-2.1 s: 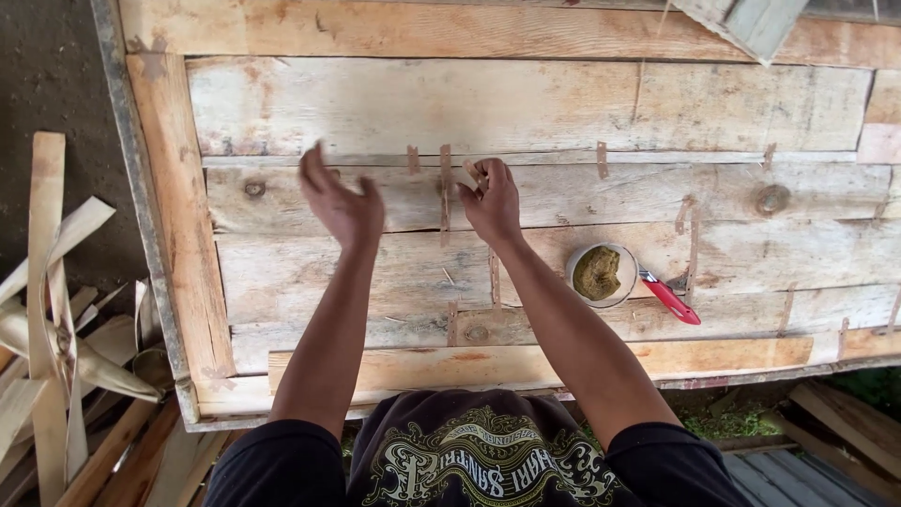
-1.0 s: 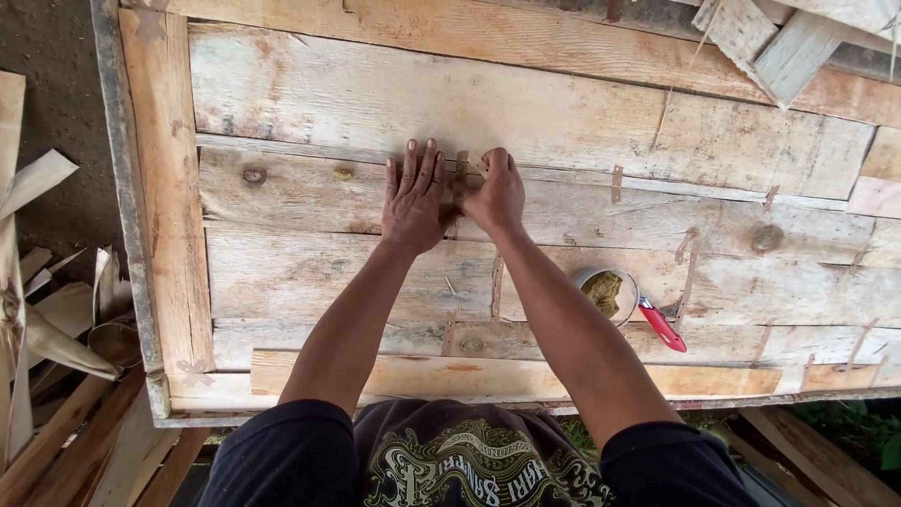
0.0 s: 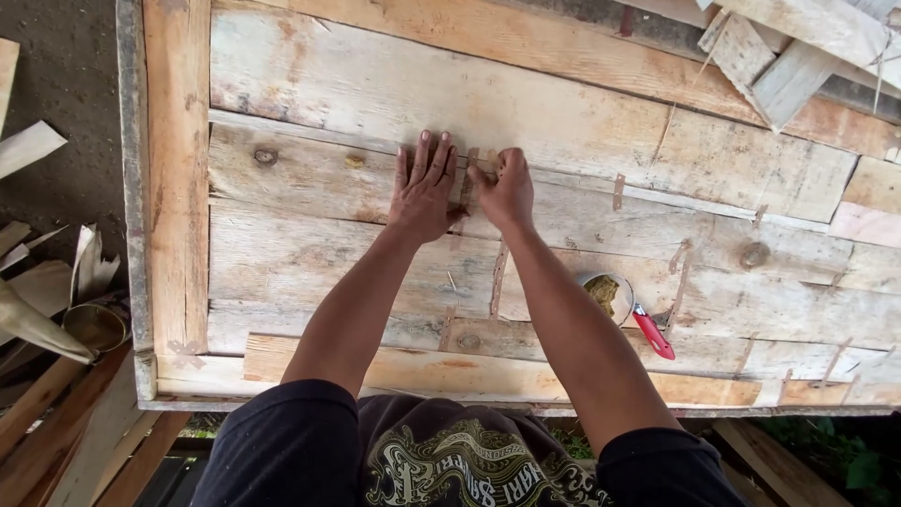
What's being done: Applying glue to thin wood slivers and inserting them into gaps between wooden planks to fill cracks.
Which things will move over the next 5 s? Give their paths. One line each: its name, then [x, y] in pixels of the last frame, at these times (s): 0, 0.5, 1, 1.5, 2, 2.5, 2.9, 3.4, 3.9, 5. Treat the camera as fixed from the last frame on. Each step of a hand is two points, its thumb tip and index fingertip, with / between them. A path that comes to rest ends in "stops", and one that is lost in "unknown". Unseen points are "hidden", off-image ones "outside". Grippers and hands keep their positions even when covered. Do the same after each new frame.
short strip of brown paper tape: [489, 165] [486, 165] [486, 165] [488, 164] [487, 163] [491, 158] [512, 161] [506, 241] [554, 276] [668, 311]
left hand: [466, 216]/[454, 148] [464, 216]/[454, 149] [465, 216]/[453, 149] [466, 216]/[454, 148] [467, 215]/[454, 150] [468, 213]/[453, 148] [471, 193]/[462, 144] [350, 163]/[354, 158] [513, 262]/[522, 257] [630, 296]/[629, 294]
right hand: [472, 170]/[498, 162] [468, 184]/[492, 168] [467, 183]/[492, 165] [466, 180]/[495, 165] [468, 176]/[494, 164] [465, 163]/[496, 161] [513, 154]/[511, 166] [507, 242]/[507, 237] [556, 281]/[556, 279] [676, 314]/[676, 310]

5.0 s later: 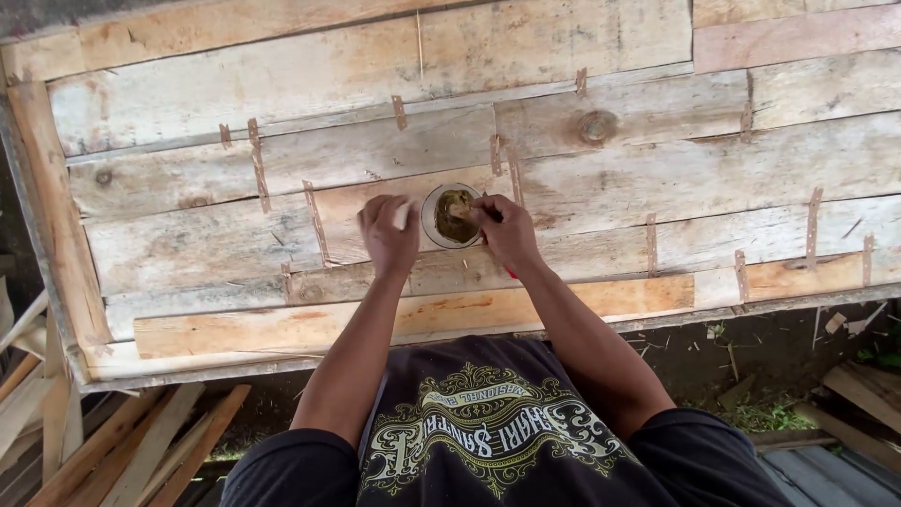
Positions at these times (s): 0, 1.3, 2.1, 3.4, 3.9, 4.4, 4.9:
small white bowl with brown glue sponge: [453, 215] [455, 214] [455, 214] [452, 217] [407, 236] stops
short strip of brown paper tape: [462, 210] [460, 212] [458, 212] [439, 223] [471, 171] [485, 127] [489, 104]
left hand: [415, 206]/[406, 202] [448, 225]/[446, 222] [456, 233]/[450, 236] [422, 237]/[418, 241] [453, 172]/[445, 178] [474, 119]/[465, 116] [487, 89]/[478, 84]
right hand: [471, 211]/[472, 207] [475, 226]/[471, 214] [471, 220]/[471, 213] [472, 207]/[483, 198] [495, 157]/[489, 157] [497, 135]/[498, 147] [493, 111]/[492, 119]

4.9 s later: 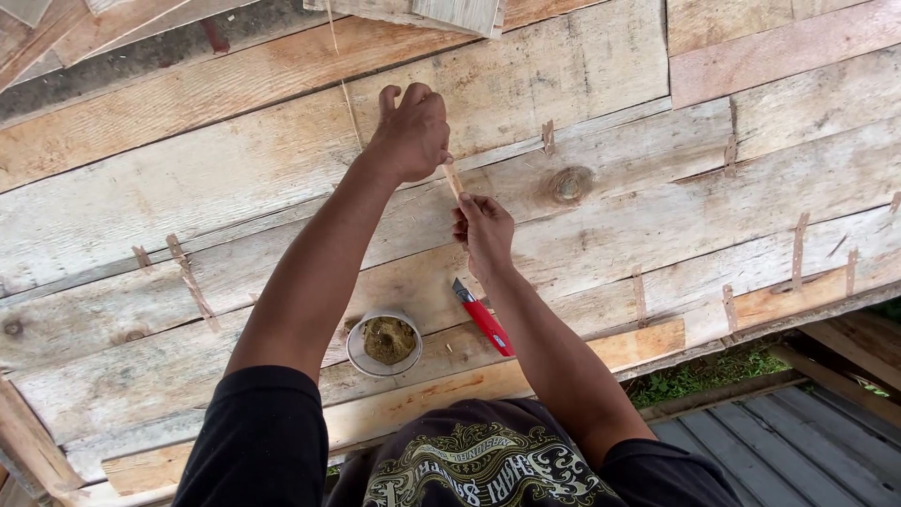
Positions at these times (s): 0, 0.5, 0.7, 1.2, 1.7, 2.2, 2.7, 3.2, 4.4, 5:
left hand: [448, 162]/[436, 155] [445, 164]/[436, 148] [435, 151]/[435, 148] [433, 152]/[440, 145] [449, 128]/[447, 119] [457, 185]/[458, 145] [458, 203]/[443, 130] [446, 207]/[427, 133] [411, 173]/[408, 124] [403, 174]/[399, 125]
right hand: [460, 194]/[459, 202] [458, 192]/[460, 208] [455, 189]/[458, 207] [451, 190]/[457, 208] [450, 192]/[456, 210] [453, 205]/[456, 215] [475, 135]/[458, 133] [428, 147]/[422, 138] [472, 114]/[439, 129] [418, 156]/[412, 144]

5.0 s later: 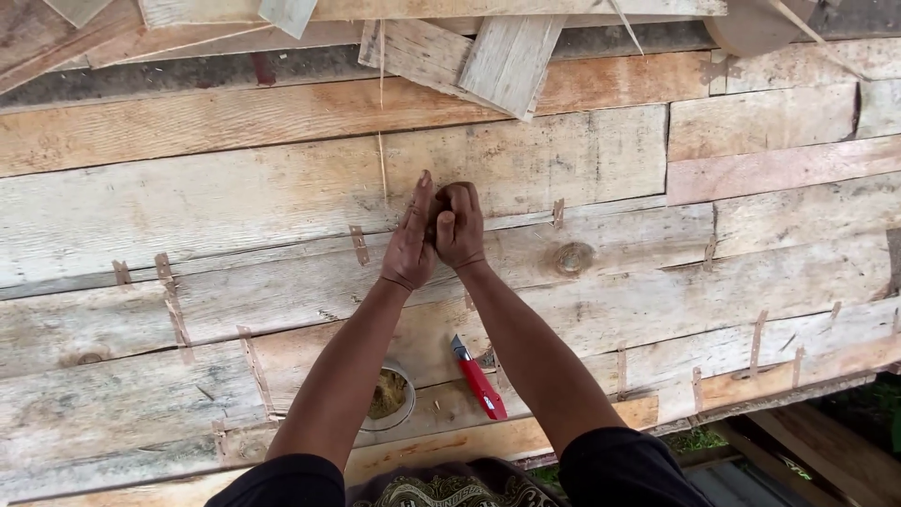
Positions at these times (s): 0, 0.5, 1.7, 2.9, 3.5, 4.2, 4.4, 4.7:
small white bowl with brown glue sponge: [384, 396] [384, 396] [409, 395] [445, 395] [568, 353] [632, 304] [637, 298] [637, 298]
left hand: [423, 226]/[429, 181] [403, 220]/[402, 182] [347, 405]/[338, 384] [410, 436]/[409, 406] [552, 413]/[536, 367] [565, 389]/[544, 350] [579, 374]/[562, 342] [609, 320]/[597, 301]
right hand: [448, 215]/[437, 199] [546, 185]/[498, 181] [442, 405]/[443, 389] [475, 411]/[477, 393] [598, 377]/[600, 359] [630, 343]/[633, 329] [633, 342]/[632, 325] [696, 303]/[686, 293]

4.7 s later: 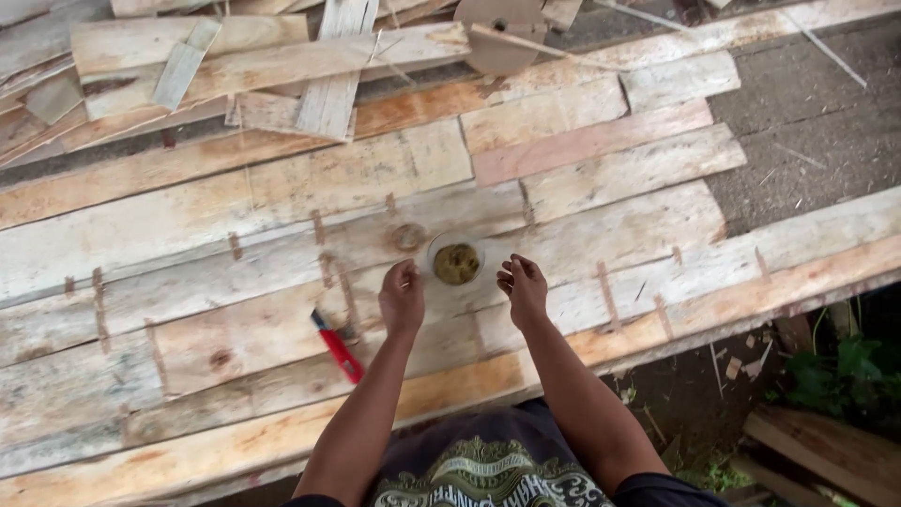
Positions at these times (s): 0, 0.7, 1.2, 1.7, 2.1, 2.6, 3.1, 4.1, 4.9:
long strip of brown paper tape: hidden hidden hidden hidden [513, 88] [523, 70] [536, 15] [548, 102] [536, 124]
long pale veneer sheet with brown stained end: [275, 68] [275, 68] [298, 67] [310, 43] stops
left hand: [414, 271]/[411, 262] [484, 130]/[467, 126] [470, 57]/[449, 39] [475, 54]/[446, 38] [477, 64]/[452, 46] [495, 65]/[461, 51] [512, 67]/[483, 46] [492, 60]/[464, 53] [508, 99]/[469, 94]
right hand: [515, 260]/[512, 257] [545, 107]/[541, 106] [512, 77]/[511, 81] [511, 72]/[518, 77] [527, 65]/[534, 72] [532, 64]/[526, 69] outside [517, 106]/[519, 102] [533, 138]/[534, 135]

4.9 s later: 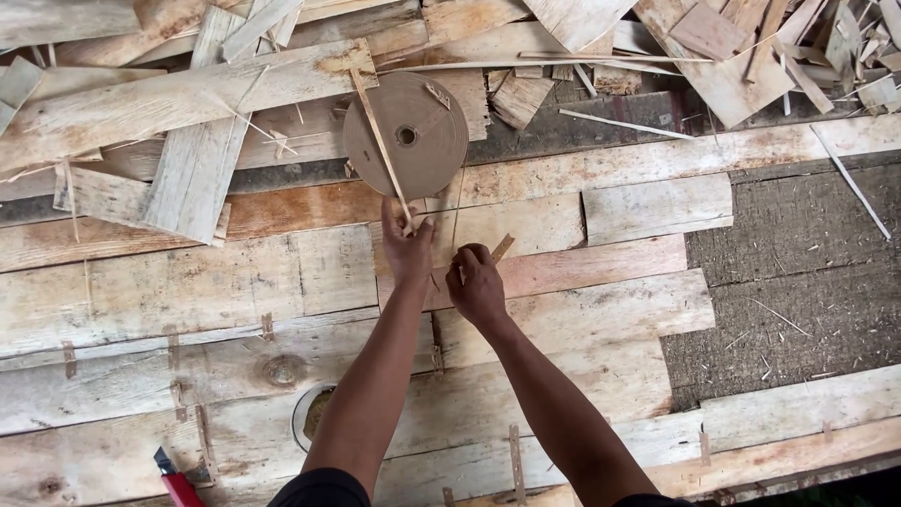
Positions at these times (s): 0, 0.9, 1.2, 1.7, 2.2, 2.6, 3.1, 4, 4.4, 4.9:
roll of brown paper tape: [405, 135] [405, 135] [405, 135] [415, 152] [412, 155] [414, 148] [406, 122] stops
long strip of brown paper tape: [462, 251] [491, 280] [497, 252] [494, 253] [484, 256] [540, 304] [439, 242] [471, 340] [414, 349] [246, 367]
long thin wood sliver: [391, 176] [391, 176] [391, 176] [391, 176] [391, 176] [391, 176] [391, 176] [391, 176] [263, 226] [219, 195]
left hand: [428, 219]/[381, 200] [485, 221]/[479, 199] [490, 211]/[496, 201] [484, 159]/[489, 153] [476, 148]/[481, 150] [479, 167]/[493, 139] [376, 189]/[363, 169] [328, 339]/[330, 324] [286, 352]/[289, 336] [240, 358]/[238, 357]
right hand: [455, 268]/[456, 266] [495, 312]/[499, 300] [499, 299]/[505, 280] [490, 165]/[493, 162] [508, 157]/[504, 157] [439, 218]/[435, 212] [436, 182]/[436, 182] [347, 339]/[335, 320] [369, 269]/[373, 265] [295, 241]/[299, 242]

